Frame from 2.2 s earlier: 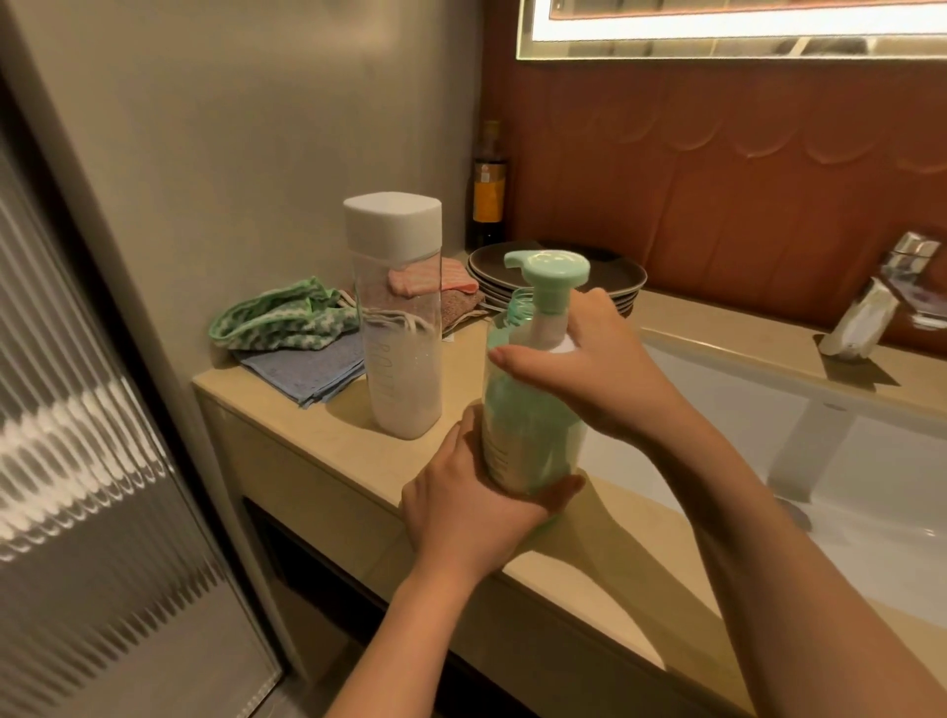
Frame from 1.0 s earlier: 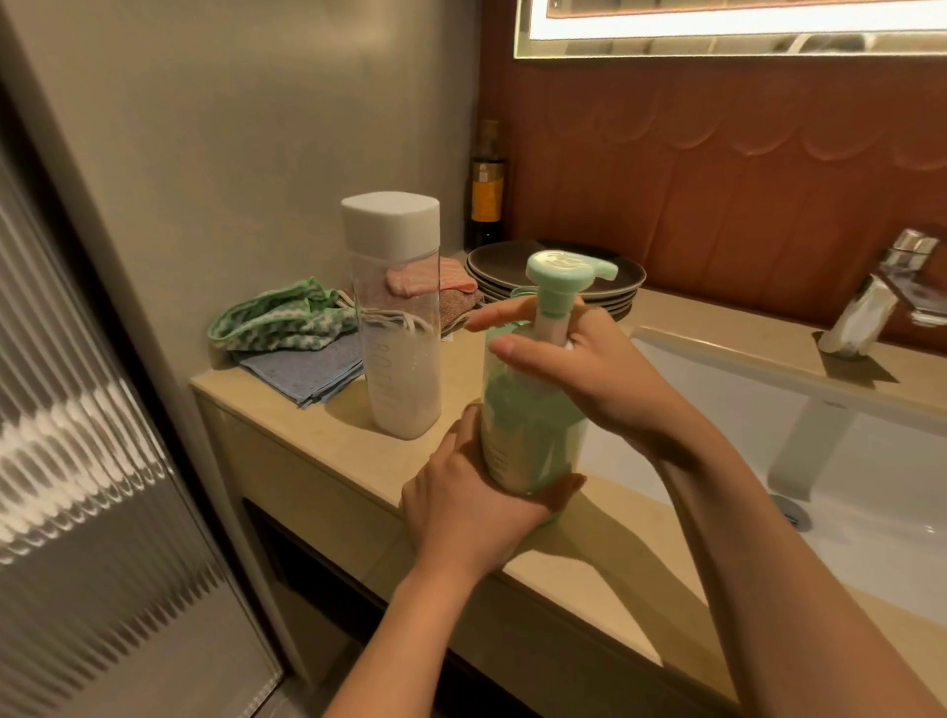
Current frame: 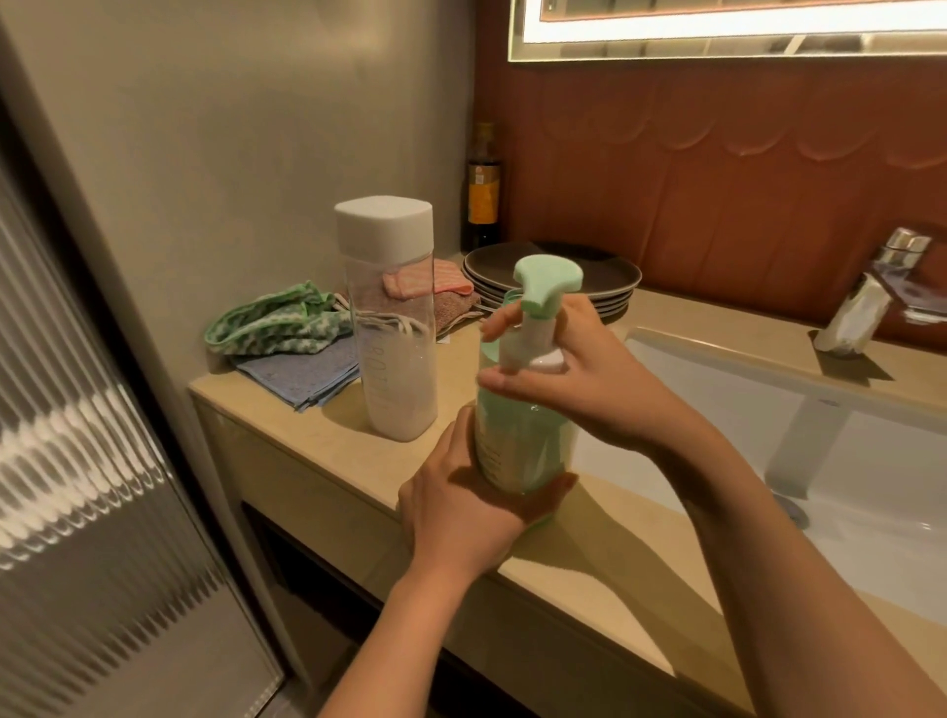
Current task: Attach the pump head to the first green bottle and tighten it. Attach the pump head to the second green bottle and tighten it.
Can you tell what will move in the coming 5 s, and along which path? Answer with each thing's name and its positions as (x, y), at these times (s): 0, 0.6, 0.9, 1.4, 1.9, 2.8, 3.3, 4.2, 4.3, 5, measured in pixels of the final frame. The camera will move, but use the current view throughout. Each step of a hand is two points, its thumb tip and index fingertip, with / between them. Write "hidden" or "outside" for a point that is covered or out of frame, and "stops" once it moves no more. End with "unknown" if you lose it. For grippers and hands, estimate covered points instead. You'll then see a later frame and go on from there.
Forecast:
green translucent bottle: (525, 432) (527, 427) (525, 429) (530, 426) (521, 429) (635, 391) (583, 355) (541, 318) stops
green and white pump head: (540, 311) (540, 303) (540, 309) (541, 312) (541, 308) (694, 222) (594, 237) (562, 240) stops
green translucent bottle: (493, 349) (493, 349) (493, 349) (493, 349) (493, 349) (534, 363) (542, 385) (548, 406) stops
green and white pump head: hidden hidden hidden hidden hidden (592, 330) (592, 330) (592, 330) (592, 330) (624, 328)
left hand: (585, 476)/(502, 405) (577, 476)/(494, 415) (577, 471)/(497, 405) (576, 470)/(493, 399) (576, 469)/(495, 403) (548, 401)/(475, 318) (575, 434)/(512, 375) (583, 450)/(510, 385) stops
right hand: (456, 380)/(479, 345) (470, 360)/(492, 304) (465, 355)/(474, 335) (499, 372)/(504, 329) (473, 356)/(530, 328) (581, 288)/(635, 270) (530, 286)/(555, 265) (582, 367)/(595, 320) (563, 367)/(583, 317) (607, 351)/(615, 323)

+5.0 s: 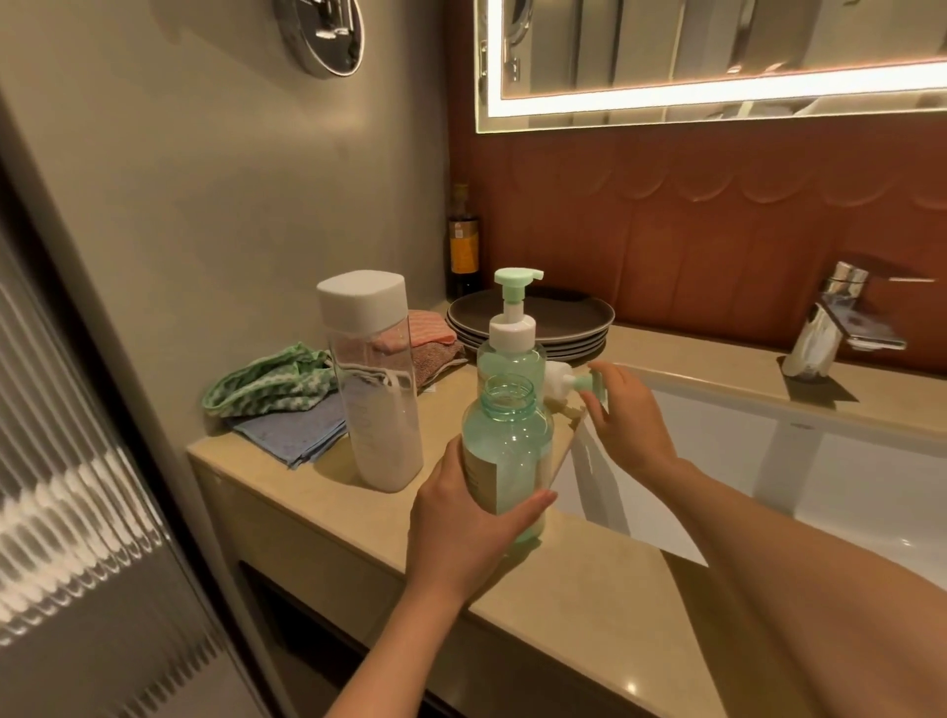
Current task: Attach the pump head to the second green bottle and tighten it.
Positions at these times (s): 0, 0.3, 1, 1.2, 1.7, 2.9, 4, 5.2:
green and white pump head: (571, 382) (641, 347) (688, 150) (615, 191) (518, 328) (508, 383) (502, 381) (500, 384)
right hand: (580, 392)/(586, 365) (642, 316)/(644, 300) (708, 60)/(656, 90) (622, 106)/(586, 130) (502, 276)/(490, 263) (469, 395)/(489, 356) (449, 392)/(465, 372) (481, 383)/(474, 375)

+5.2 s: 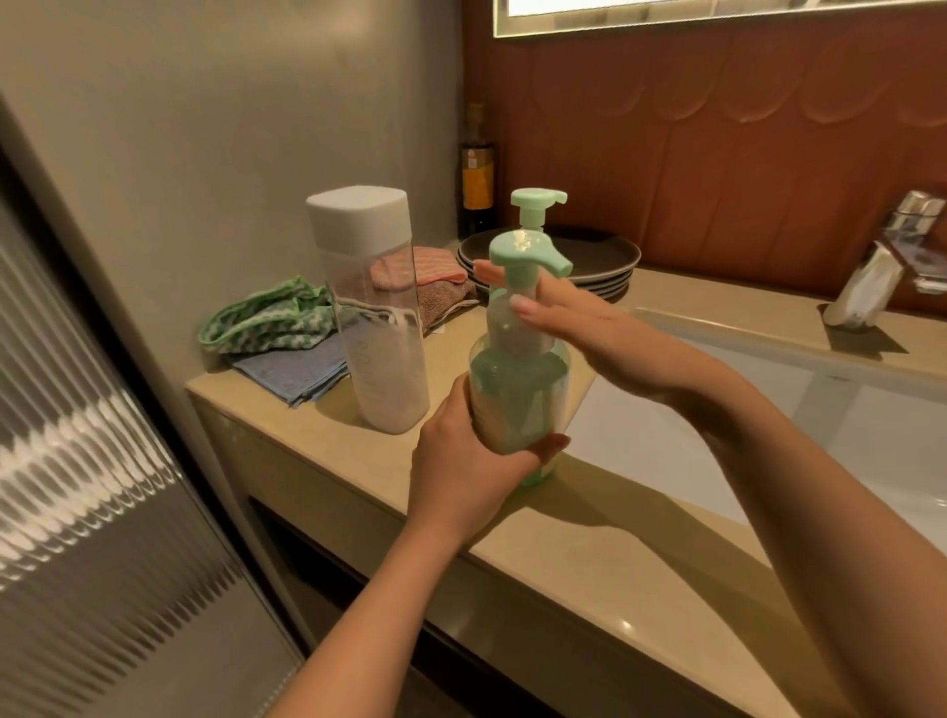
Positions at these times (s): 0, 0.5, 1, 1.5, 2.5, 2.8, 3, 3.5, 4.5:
right hand: (495, 313)/(487, 309) (475, 319)/(509, 290) (512, 319)/(480, 302) (450, 323)/(507, 286) (472, 337)/(472, 303) (512, 322)/(483, 303) (491, 325)/(503, 292) (513, 325)/(478, 303) (487, 348)/(470, 306)

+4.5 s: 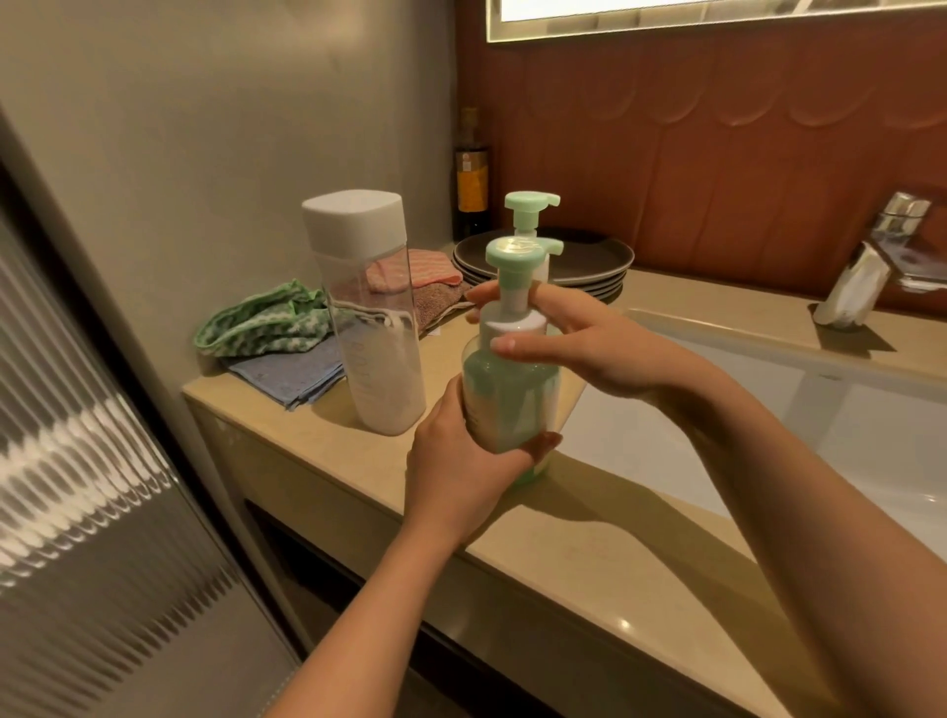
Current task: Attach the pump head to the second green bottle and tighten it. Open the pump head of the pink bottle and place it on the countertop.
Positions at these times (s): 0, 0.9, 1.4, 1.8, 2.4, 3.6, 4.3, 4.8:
green translucent bottle: (511, 397) (498, 398) (493, 418) (493, 418) hidden hidden hidden hidden
left hand: (561, 436)/(496, 374) (558, 425)/(481, 378) (506, 479)/(432, 395) (686, 522)/(688, 465) outside unknown
right hand: (482, 349)/(465, 308) (466, 328)/(501, 328) (469, 358)/(510, 278) (656, 411)/(629, 380) outside outside outside unknown

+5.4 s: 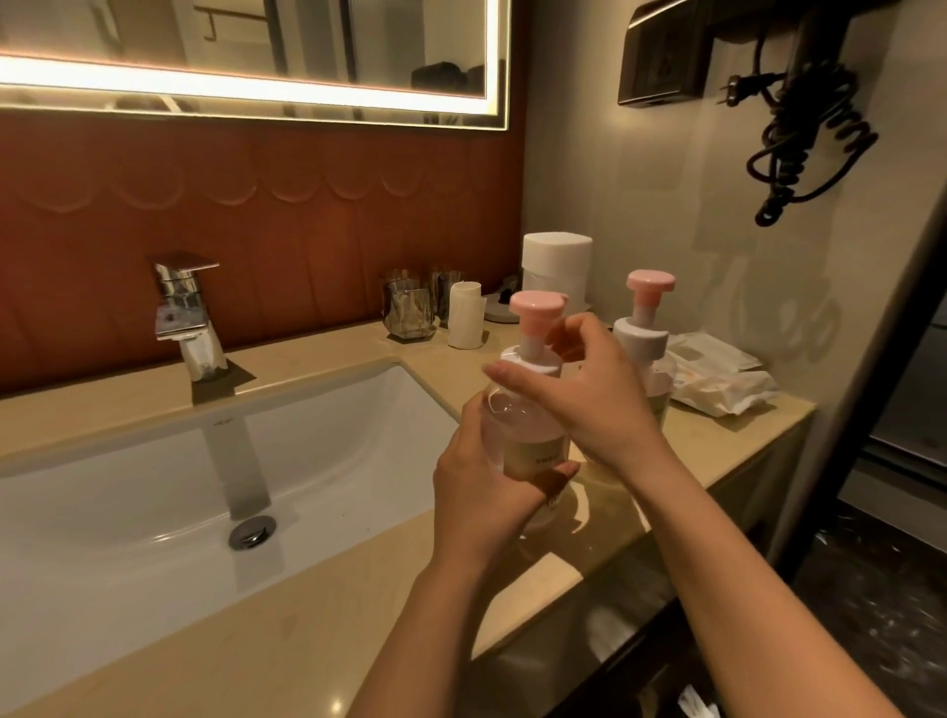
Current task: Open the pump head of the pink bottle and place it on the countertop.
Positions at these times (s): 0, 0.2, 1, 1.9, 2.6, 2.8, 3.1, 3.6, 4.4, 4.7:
pink and white pump head: (534, 335) (531, 333) (519, 337) (504, 333) (523, 313) (548, 282) (649, 277) (706, 375) (787, 461) (682, 401)
left hand: (593, 462)/(522, 377) (584, 456)/(523, 383) (573, 472)/(509, 384) (573, 461)/(499, 380) (569, 468)/(498, 380) (569, 466)/(498, 382) (575, 463)/(497, 376) (568, 465)/(497, 386) (565, 461)/(490, 379) (568, 459)/(488, 378)
right hand: (482, 363)/(534, 326) (477, 363)/(541, 331) (502, 365)/(518, 324) (488, 361)/(515, 266) (494, 348)/(531, 245) (526, 312)/(566, 208) (631, 292)/(702, 211) (716, 381)/(764, 339) (803, 451)/(784, 443) (667, 388)/(683, 386)

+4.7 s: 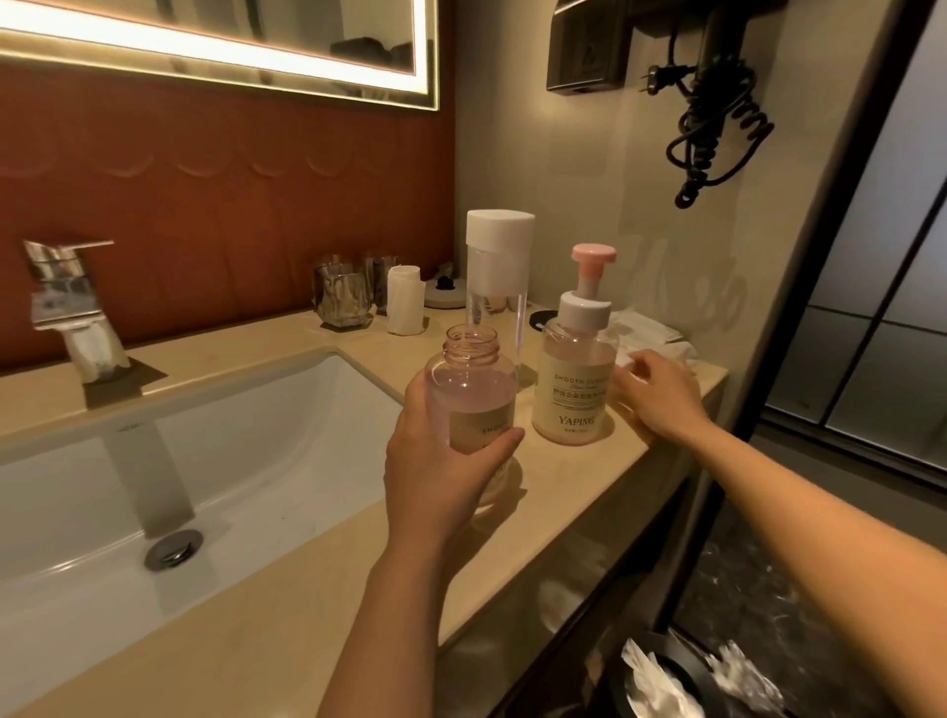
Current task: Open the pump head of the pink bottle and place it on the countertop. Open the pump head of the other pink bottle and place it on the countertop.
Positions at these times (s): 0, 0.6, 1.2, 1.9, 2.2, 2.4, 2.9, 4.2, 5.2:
pink translucent bottle: (574, 385) (574, 385) (583, 384) (540, 422) (504, 427) (498, 432) (492, 424) stops
pink and white pump head: (589, 286) (589, 286) (603, 283) (565, 315) (516, 323) (525, 319) (508, 311) (503, 317) (484, 319)
left hand: (527, 430)/(442, 355) (545, 425)/(419, 341) (500, 423)/(496, 434) (565, 468)/(501, 353) (545, 454)/(471, 358) (554, 456)/(476, 365) (551, 452)/(471, 363) (555, 449)/(477, 365) (549, 451)/(467, 361)
right hand: (609, 360)/(621, 359) (594, 354)/(610, 325) (551, 353)/(570, 311) (511, 410)/(532, 348) (467, 436)/(485, 346) (453, 393)/(490, 320) (443, 356)/(486, 311) (435, 360)/(479, 288) (471, 352)/(470, 310)

